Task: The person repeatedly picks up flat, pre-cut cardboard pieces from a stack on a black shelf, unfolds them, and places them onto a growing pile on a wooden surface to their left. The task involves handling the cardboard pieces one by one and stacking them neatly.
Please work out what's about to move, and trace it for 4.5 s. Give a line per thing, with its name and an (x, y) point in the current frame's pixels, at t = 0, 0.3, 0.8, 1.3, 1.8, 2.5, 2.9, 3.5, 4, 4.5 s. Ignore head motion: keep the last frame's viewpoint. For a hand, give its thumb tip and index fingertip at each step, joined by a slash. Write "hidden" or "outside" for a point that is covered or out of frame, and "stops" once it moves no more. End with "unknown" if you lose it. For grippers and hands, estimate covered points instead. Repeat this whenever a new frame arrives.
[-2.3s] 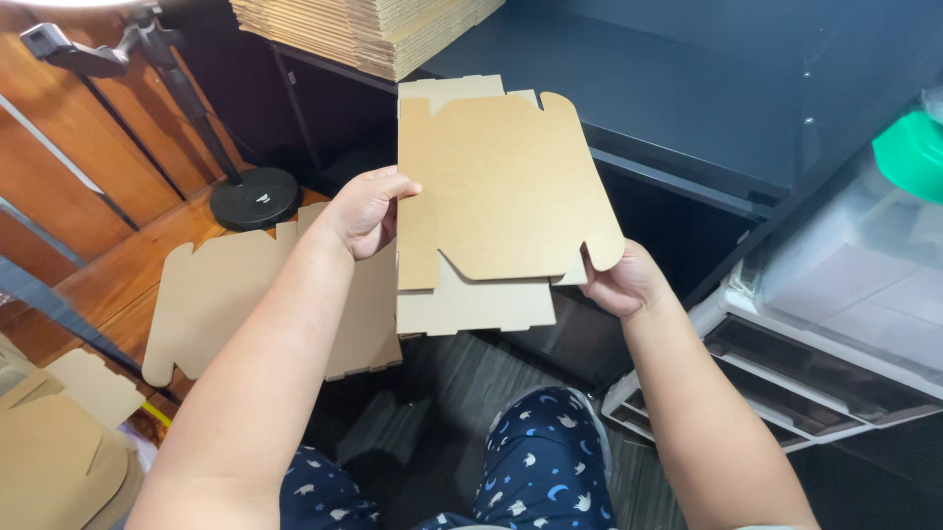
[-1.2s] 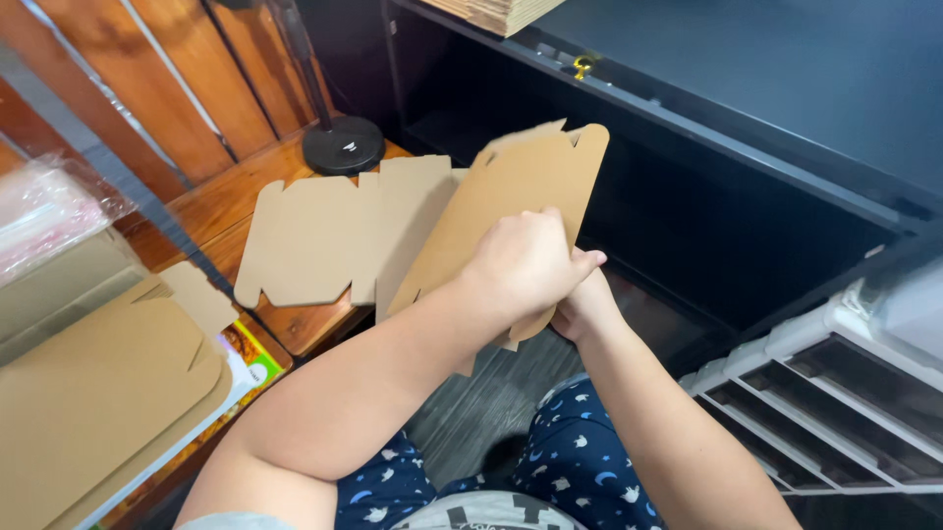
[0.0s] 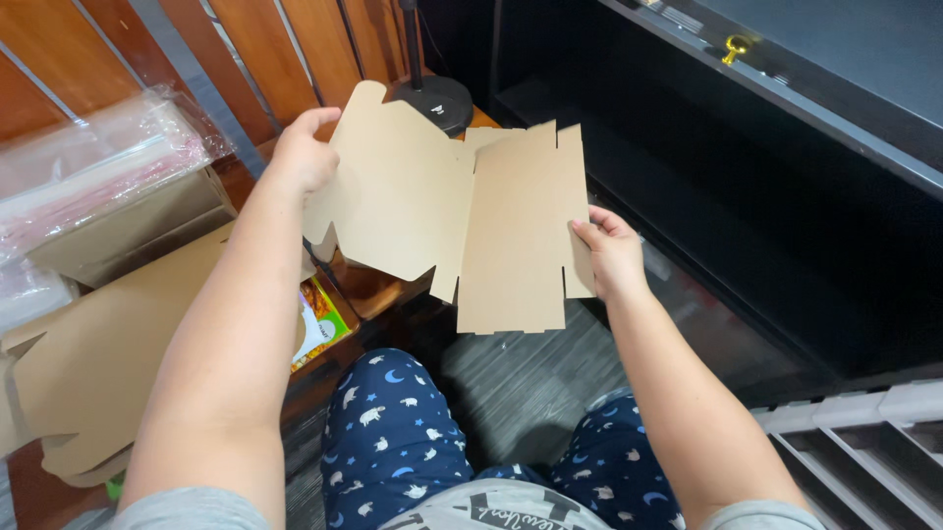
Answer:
flat die-cut brown cardboard piece: (469, 213) (457, 205) (449, 213) (451, 221) (453, 224) (481, 235) (548, 244) (539, 239) (537, 248) (550, 244)
flat die-cut brown cardboard piece: (483, 137) (483, 137) (483, 137) (483, 137) (453, 223) (480, 236) (547, 242) (536, 239) (533, 248) (544, 244)
left hand: (342, 168)/(353, 120) (328, 179)/(353, 152) (342, 198)/(339, 179) (361, 212)/(328, 193) (355, 207)/(321, 204) (399, 176)/(390, 170) (547, 247)/(530, 228) (507, 284)/(491, 257) (464, 283)/(453, 269) (490, 272)/(486, 261)
right hand: (572, 222)/(578, 208) (555, 219)/(564, 207) (543, 222)/(554, 213) (537, 239)/(558, 236) (541, 257)/(551, 243) (569, 286)/(575, 269) (593, 255)/(575, 255) (566, 284)/(565, 271) (570, 292)/(571, 271) (616, 296)/(606, 270)

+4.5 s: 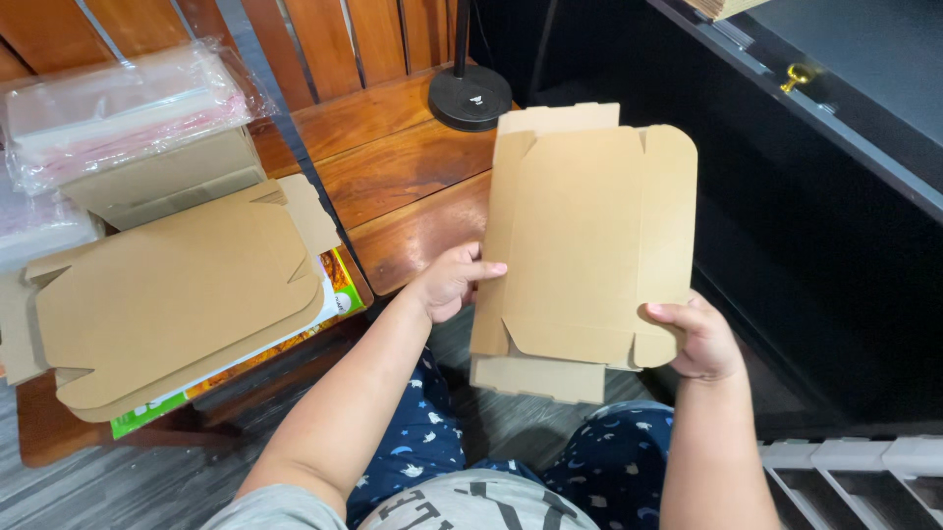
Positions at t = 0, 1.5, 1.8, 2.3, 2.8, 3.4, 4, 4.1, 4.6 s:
flat die-cut brown cardboard piece: (581, 250) (214, 212) (187, 248) (199, 282) (210, 290) (195, 299) (266, 221) stops
flat die-cut brown cardboard piece: (581, 250) (210, 213) (183, 249) (195, 283) (207, 291) (195, 299) (266, 221) stops
left hand: (516, 270)/(513, 258) (21, 326)/(12, 306) (2, 369)/outside (41, 395)/(27, 390) (55, 388)/(43, 388) (53, 395)/(30, 398) (106, 299)/(51, 290) (168, 243)/(123, 226) (532, 58)/(525, 48)
right hand: (641, 313)/(635, 285) (376, 245)/(379, 208) (331, 255)/(332, 223) (321, 279)/(325, 248) (318, 276)/(345, 238) (321, 276)/(351, 241) (367, 255)/(373, 246) (394, 235)/(400, 227) (706, 95)/(698, 105)

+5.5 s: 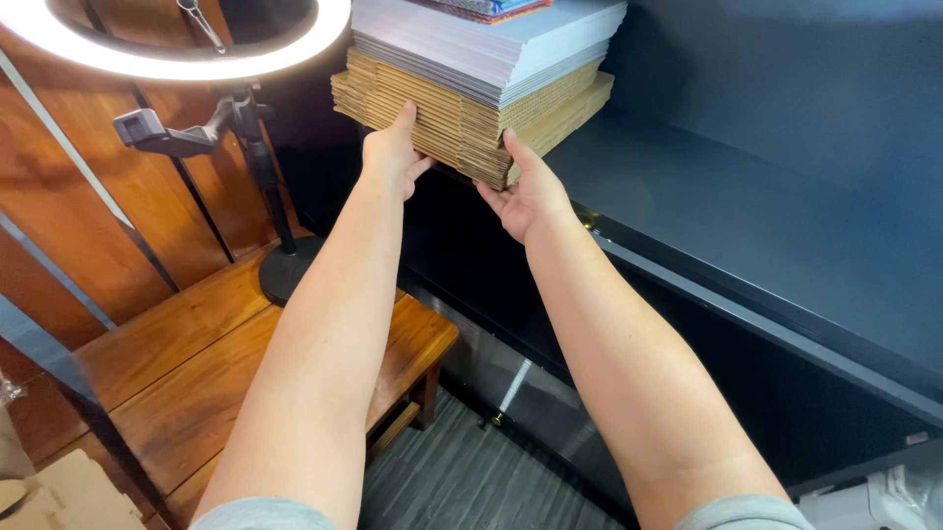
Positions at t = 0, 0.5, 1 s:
stack of brown and white flat cardboard: (474, 81) (484, 86) (512, 104)
left hand: (417, 94)/(400, 125) (417, 106)/(415, 126) (374, 108)/(373, 109)
right hand: (509, 126)/(517, 174) (517, 160)/(512, 173) (549, 187)/(546, 196)

